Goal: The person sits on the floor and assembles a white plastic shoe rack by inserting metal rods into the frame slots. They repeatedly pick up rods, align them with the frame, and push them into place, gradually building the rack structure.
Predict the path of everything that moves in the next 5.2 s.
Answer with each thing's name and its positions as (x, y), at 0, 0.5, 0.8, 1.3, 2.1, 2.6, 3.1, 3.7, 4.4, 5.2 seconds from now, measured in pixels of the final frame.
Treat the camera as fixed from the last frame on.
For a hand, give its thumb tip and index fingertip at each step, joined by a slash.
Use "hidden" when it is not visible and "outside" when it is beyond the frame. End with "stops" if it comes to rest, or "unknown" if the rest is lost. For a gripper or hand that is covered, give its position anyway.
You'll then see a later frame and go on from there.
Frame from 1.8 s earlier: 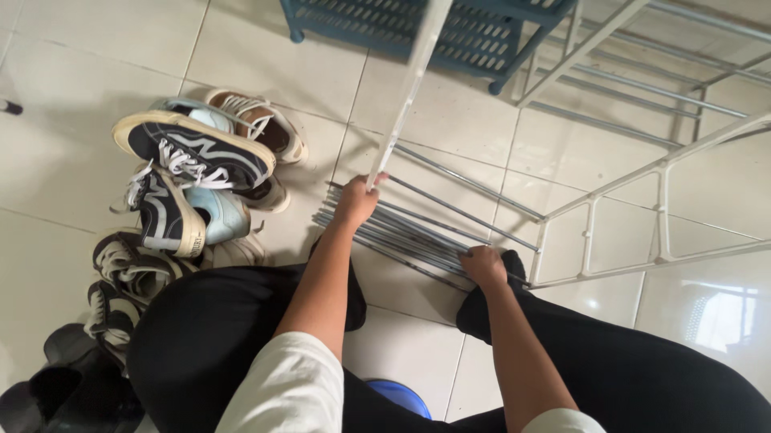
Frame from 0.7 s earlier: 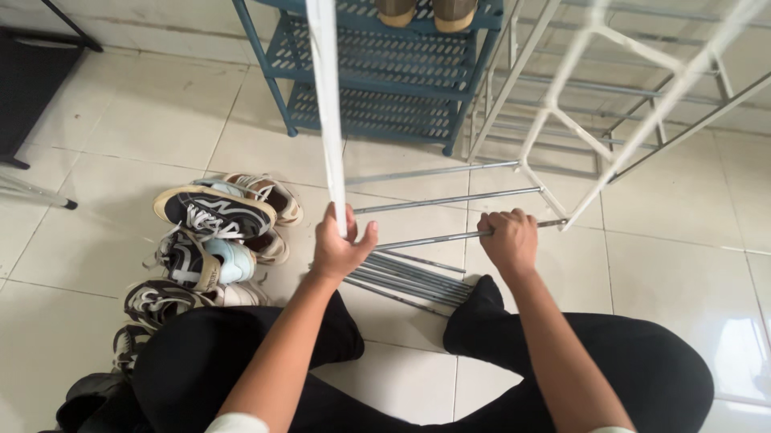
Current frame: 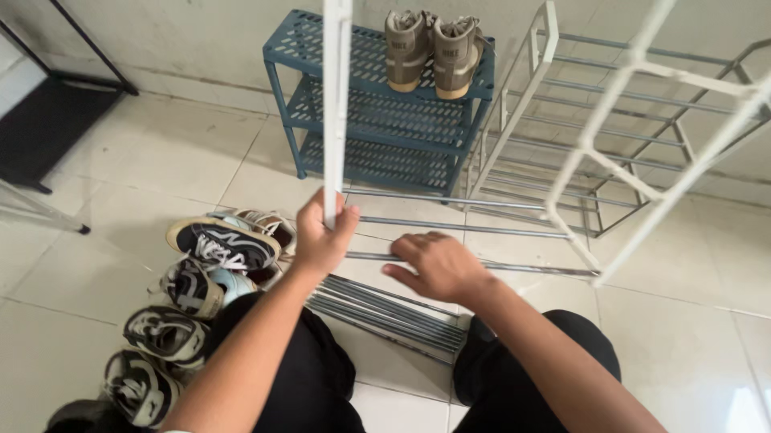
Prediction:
white plastic shoe rack frame: (464, 204) (467, 195) (487, 198) (469, 207) (457, 220) (445, 215) (443, 220) (431, 217) (436, 226) (415, 210)
gray metal rod: (470, 263) (471, 246) (498, 234) (469, 239) (471, 247) (452, 253) (456, 250) (441, 257) (448, 262) (396, 247)
left hand: (355, 203)/(338, 213) (361, 203)/(356, 211) (372, 198)/(369, 190) (371, 183)/(374, 191) (369, 195)/(373, 212) (363, 194)/(359, 208) (348, 189)/(354, 205) (345, 196)/(356, 207) (338, 192)/(348, 210) (329, 189)/(332, 209)
right hand: (386, 269)/(399, 256) (352, 257)/(371, 251) (377, 227)/(381, 226) (372, 219)/(381, 212) (371, 229)/(380, 230) (360, 246)/(367, 240) (360, 242)/(364, 242) (351, 247)/(351, 243) (357, 247)/(348, 247) (345, 229)/(358, 230)

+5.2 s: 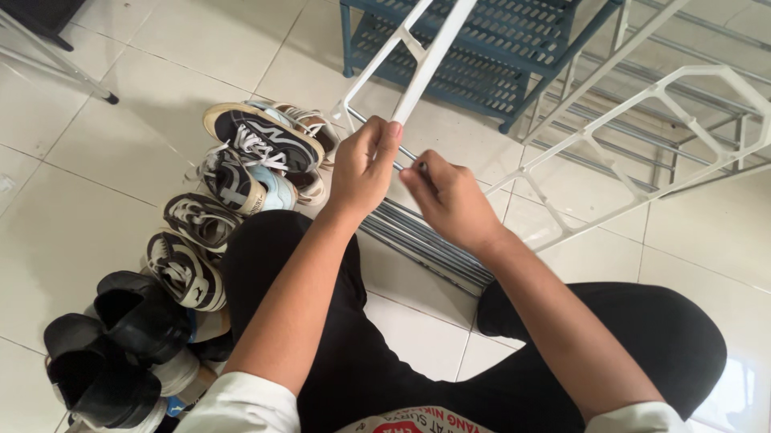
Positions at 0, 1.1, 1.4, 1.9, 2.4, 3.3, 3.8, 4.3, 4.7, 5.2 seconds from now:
white plastic shoe rack frame: (494, 168) (459, 183) (434, 199) (415, 182) (452, 115) (443, 95) (442, 122) (455, 129) (453, 137) (439, 140)
gray metal rod: (460, 207) (422, 225) (406, 239) (388, 224) (438, 153) (433, 151) (409, 166) (418, 172) (408, 187) (400, 186)
left hand: (397, 126)/(392, 150) (409, 161)/(393, 169) (395, 166)/(380, 171) (308, 151)/(306, 165) (293, 97)/(310, 108) (320, 129)/(265, 85) (417, 187)/(418, 156) (496, 232)/(501, 204) (511, 232)/(501, 214) (492, 219)/(476, 216)
right hand: (404, 177)/(417, 180) (504, 190)/(517, 177) (517, 244)/(529, 255) (629, 231)/(600, 237) outside (703, 99)/(664, 123) (594, 98)/(578, 114) (562, 113)/(553, 122) (541, 131)/(541, 136) (490, 190)/(521, 161)

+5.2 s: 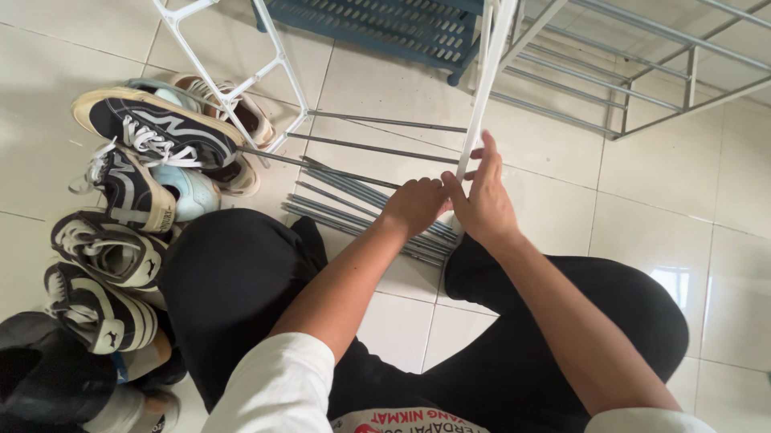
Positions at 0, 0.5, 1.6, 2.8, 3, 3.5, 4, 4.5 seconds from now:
white plastic shoe rack frame: (385, 123) (387, 115) (395, 118) (386, 124) (387, 128) (370, 134) (370, 140) (368, 131)
gray metal rod: (349, 176) (336, 184) (365, 200) (355, 201) (336, 202) (329, 192) (318, 195) (331, 191)
left hand: (454, 203)/(438, 200) (437, 208)/(429, 213) (441, 199)/(442, 199) (429, 215)/(431, 215) (429, 221)/(428, 224) (427, 211)/(426, 214) (429, 225)/(423, 217) (429, 209)/(433, 195)
right hand: (449, 177)/(481, 139) (447, 173)/(448, 185) (476, 163)/(478, 166) (457, 183)/(453, 181) (456, 184)/(450, 190) (444, 209)/(447, 208) (438, 214)/(439, 207) (441, 201)/(448, 197)

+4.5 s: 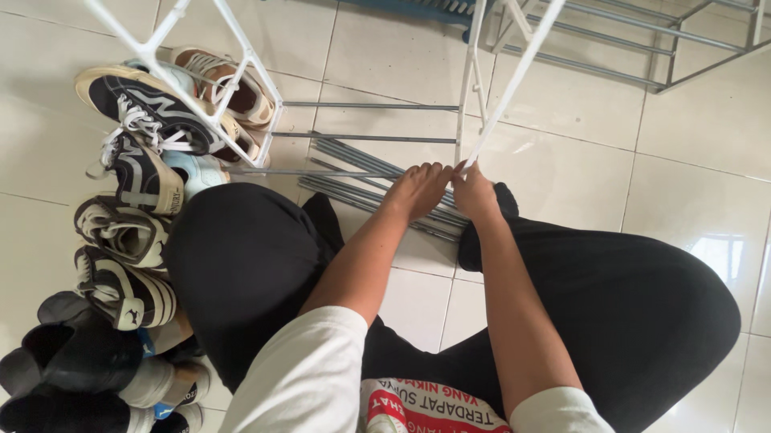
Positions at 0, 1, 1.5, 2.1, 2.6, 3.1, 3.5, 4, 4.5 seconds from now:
gray metal rod: (337, 173) (276, 186) (266, 207) (285, 201) (411, 181) (413, 176) (413, 195) (417, 195) (409, 196)
left hand: (441, 186)/(445, 171) (403, 196)/(395, 190) (378, 201)/(369, 183) (387, 190)/(388, 184) (361, 184)/(360, 177) (345, 177)/(334, 173) (361, 179)/(352, 169) (341, 177)/(328, 168) (337, 203)/(313, 198)
right hand: (456, 176)/(463, 172) (458, 179)/(464, 171) (463, 185)/(471, 188) (399, 206)/(401, 183) (484, 176)/(495, 178) (488, 187)/(493, 184) (442, 202)/(444, 199) (445, 197)/(445, 196) (437, 200)/(435, 195)

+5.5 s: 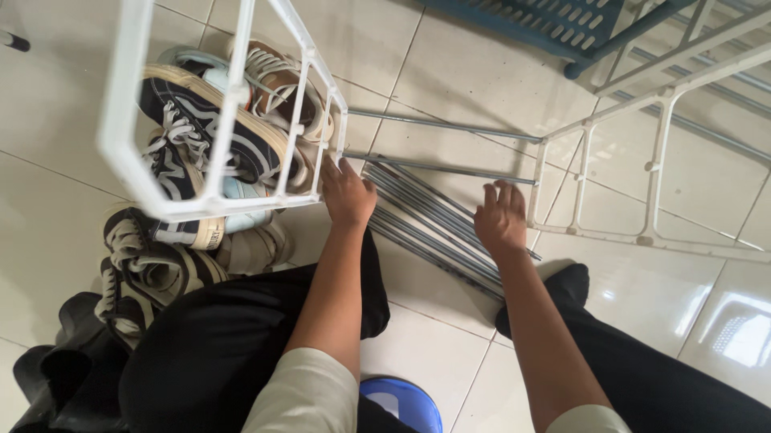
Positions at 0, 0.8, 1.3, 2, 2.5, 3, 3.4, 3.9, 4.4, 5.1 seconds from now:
white plastic shoe rack frame: (440, 144) (448, 175) (543, 165) (719, 228) outside outside (759, 251) (744, 291) (733, 280) (730, 284)
left hand: (364, 181)/(339, 159) (343, 158)/(331, 170) (362, 123)/(365, 146) (440, 47)/(420, 57) outside outside outside outside outside outside/(510, 0)
right hand: (481, 209)/(487, 186) (528, 190)/(557, 182) (721, 117)/outside (612, 202)/(630, 175) (699, 151)/(718, 148) (566, 81)/(573, 43) (487, 23)/(512, 28) (522, 35)/(512, 66) (503, 35)/(499, 52) (513, 56)/(508, 48)

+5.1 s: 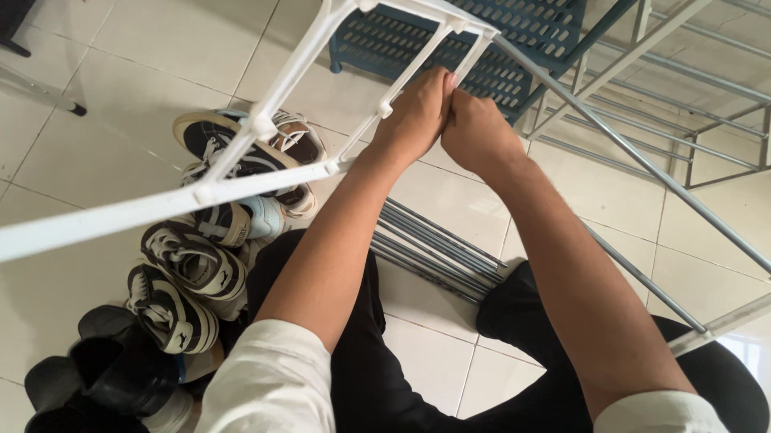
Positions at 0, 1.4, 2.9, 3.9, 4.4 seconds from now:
white plastic shoe rack frame: (554, 186) (544, 197) (509, 240) (526, 221) (522, 210)
left hand: (451, 75)/(445, 87) (411, 52)/(409, 84) (427, 114)/(421, 139) (415, 126)/(412, 153) (421, 121)/(410, 146)
right hand: (451, 111)/(448, 110) (412, 102)/(409, 109) (423, 150)/(423, 161) (413, 169)/(421, 162) (571, 215)/(614, 200)

